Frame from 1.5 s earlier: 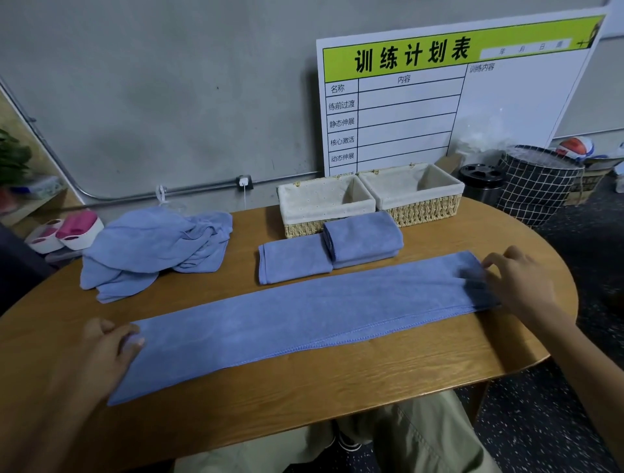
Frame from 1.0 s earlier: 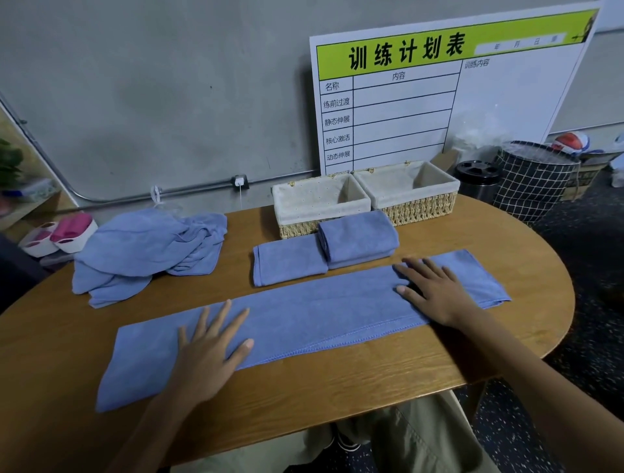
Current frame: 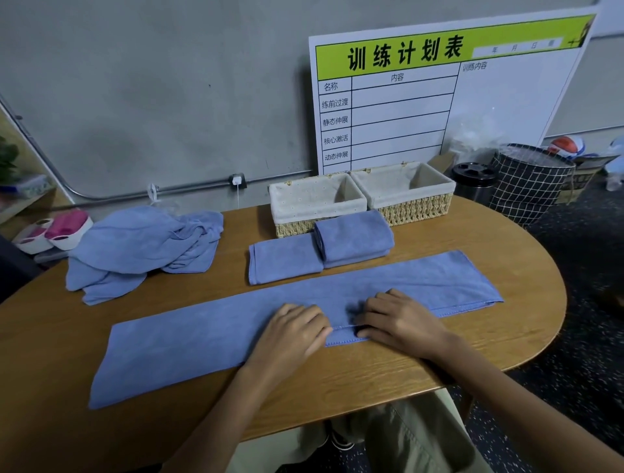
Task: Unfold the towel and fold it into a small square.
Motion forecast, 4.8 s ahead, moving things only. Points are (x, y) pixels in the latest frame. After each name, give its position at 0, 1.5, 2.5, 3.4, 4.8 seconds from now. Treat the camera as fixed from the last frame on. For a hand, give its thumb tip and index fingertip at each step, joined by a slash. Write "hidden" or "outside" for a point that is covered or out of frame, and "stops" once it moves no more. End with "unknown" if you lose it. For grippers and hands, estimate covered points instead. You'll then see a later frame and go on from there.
left hand: (326, 324)/(321, 332) (350, 350)/(357, 323) (350, 353)/(357, 324) (357, 323)/(353, 298) (269, 315)/(273, 305)
right hand: (359, 329)/(358, 320) (400, 267)/(401, 265) (392, 284)/(386, 268) (417, 275)/(416, 252) (397, 292)/(394, 271)

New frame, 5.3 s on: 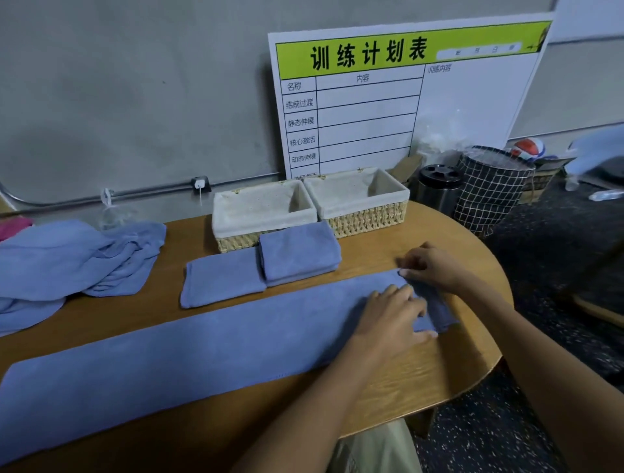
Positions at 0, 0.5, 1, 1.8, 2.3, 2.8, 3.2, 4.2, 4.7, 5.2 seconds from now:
blue microfiber towel: (239, 343) (242, 345) (244, 342) (198, 354) (161, 364) (158, 367) (164, 364) (100, 366) (122, 383) (150, 371)
left hand: (434, 330)/(417, 314) (436, 331)/(425, 315) (436, 314)/(461, 305) (280, 295)/(291, 277) (156, 357)/(174, 352) (134, 378)/(136, 380) (152, 358)/(124, 340) (29, 335)/(32, 339) outside (140, 373)/(149, 344)
right hand: (401, 275)/(406, 271) (400, 263)/(401, 261) (402, 260)/(398, 259) (297, 230)/(299, 237) (151, 280)/(150, 284) (161, 319)/(159, 307) (160, 317)/(162, 304) (50, 283)/(51, 293) (79, 340)/(86, 339) (221, 313)/(229, 308)

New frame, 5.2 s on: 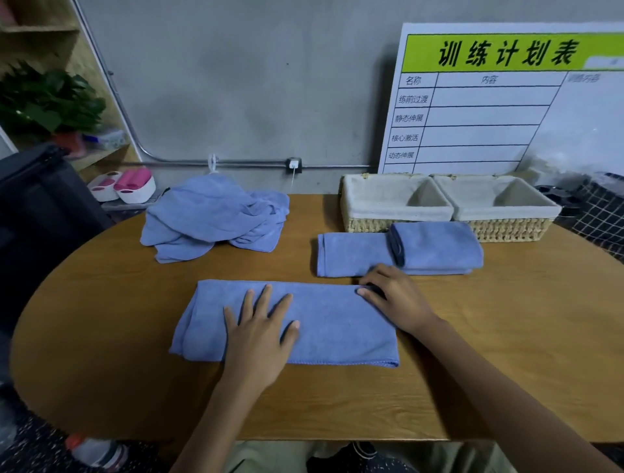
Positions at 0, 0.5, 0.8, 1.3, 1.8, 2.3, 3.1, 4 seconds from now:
blue microfiber towel: (294, 324) (311, 328) (316, 328) (304, 319) (282, 324) (293, 316) (278, 292) (274, 280)
left hand: (294, 323)/(288, 299) (448, 381)/(417, 357) (427, 358)/(438, 333) (350, 319)/(355, 323) (286, 337)/(287, 330) (345, 372)/(328, 349) (257, 282)/(260, 283) (262, 280)/(256, 265)
right hand: (359, 289)/(361, 286) (389, 292)/(397, 290) (394, 290)/(398, 279) (347, 248)/(347, 245) (298, 285)/(297, 279) (338, 302)/(335, 291) (306, 291)/(305, 280) (287, 276)/(287, 266)

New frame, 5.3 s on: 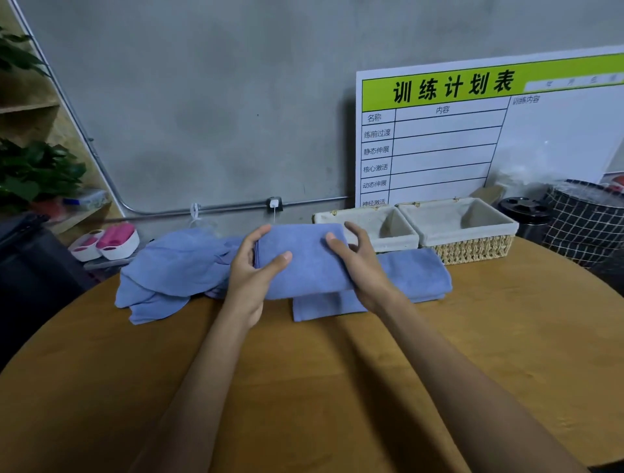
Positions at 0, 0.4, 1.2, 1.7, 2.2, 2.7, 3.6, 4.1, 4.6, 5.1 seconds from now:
blue microfiber towel: (302, 259) (326, 248) (331, 281) stops
blue microfiber towel: (180, 263) (180, 263) (180, 263) (180, 263) (180, 263) (193, 268) (248, 383) (316, 371) (324, 414) (339, 410)
left hand: (293, 255)/(274, 226) (315, 243)/(296, 219) (314, 273)/(310, 261) (307, 278)/(307, 261) (191, 273)/(188, 262) (192, 260)/(189, 262) (225, 352)/(217, 354) (231, 282)/(232, 274) (275, 361)/(268, 351) (297, 364)/(285, 333)
right hand: (327, 235)/(341, 224) (346, 225)/(351, 221) (351, 266)/(346, 264) (341, 270)/(342, 273) (268, 290)/(266, 287) (228, 268)/(224, 257) (283, 366)/(322, 357) (357, 285)/(373, 283) (376, 346)/(374, 343) (375, 358)/(371, 341)

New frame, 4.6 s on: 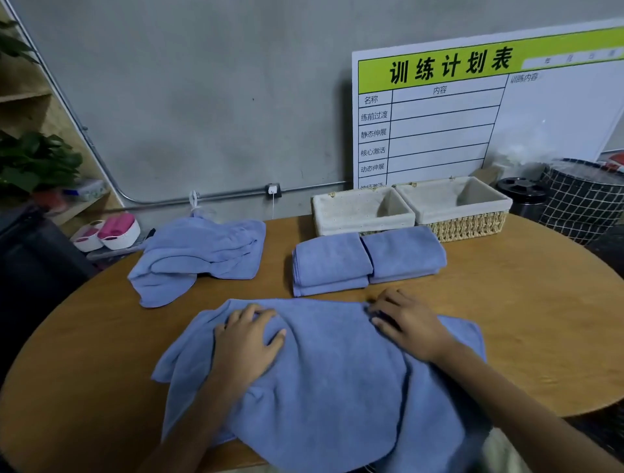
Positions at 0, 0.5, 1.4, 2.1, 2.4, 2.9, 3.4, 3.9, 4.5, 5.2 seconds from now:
blue microfiber towel: (327, 380) (341, 376) (360, 360) (355, 357) (352, 357) (349, 358) (350, 359) (343, 361) (338, 373) (358, 370)
left hand: (280, 333)/(272, 326) (301, 335)/(289, 309) (225, 283)/(221, 285) (226, 290)/(223, 278) (198, 308)/(190, 295) (196, 282)/(192, 280) (196, 315)/(186, 301) (236, 324)/(230, 310) (241, 383)/(225, 330) (230, 355)/(223, 342)
right hand: (375, 317)/(373, 315) (373, 328)/(370, 313) (394, 317)/(383, 294) (395, 315)/(385, 293) (394, 315)/(384, 293) (395, 315)/(385, 294) (394, 314)/(384, 293) (398, 308)/(391, 293) (408, 317)/(402, 291) (237, 387)/(234, 365)

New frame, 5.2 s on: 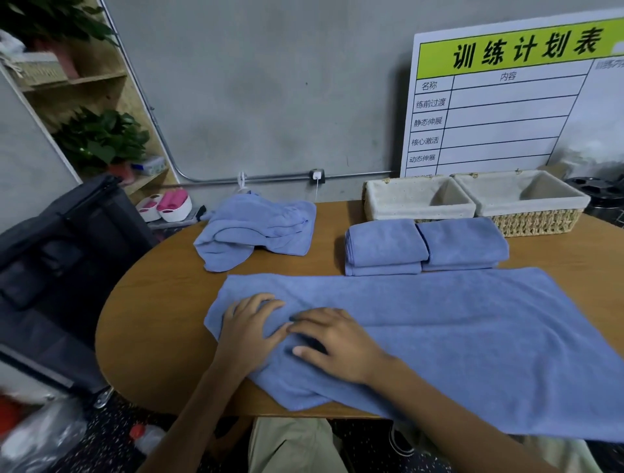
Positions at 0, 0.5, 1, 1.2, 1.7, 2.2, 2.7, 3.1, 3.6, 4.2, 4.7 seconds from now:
blue microfiber towel: (414, 346) (414, 343) (408, 345) (411, 344) (394, 345) (387, 345) stops
left hand: (288, 320)/(280, 309) (248, 319)/(236, 327) (236, 303)/(240, 293) (240, 319)/(251, 289) (209, 314)/(217, 300) (258, 316)/(262, 307) (297, 316)/(284, 287) (313, 310)/(294, 280) (304, 310)/(286, 282) (361, 322)/(339, 287) (348, 314)/(328, 285)
right hand: (296, 348)/(292, 330) (301, 341)/(297, 321) (301, 337)/(295, 318) (303, 333)/(297, 315) (304, 332)/(297, 315) (294, 347)/(294, 318) (332, 301)/(332, 289) (395, 310)/(392, 283) (440, 312)/(434, 283) (439, 307)/(434, 279) (500, 306)/(493, 280)

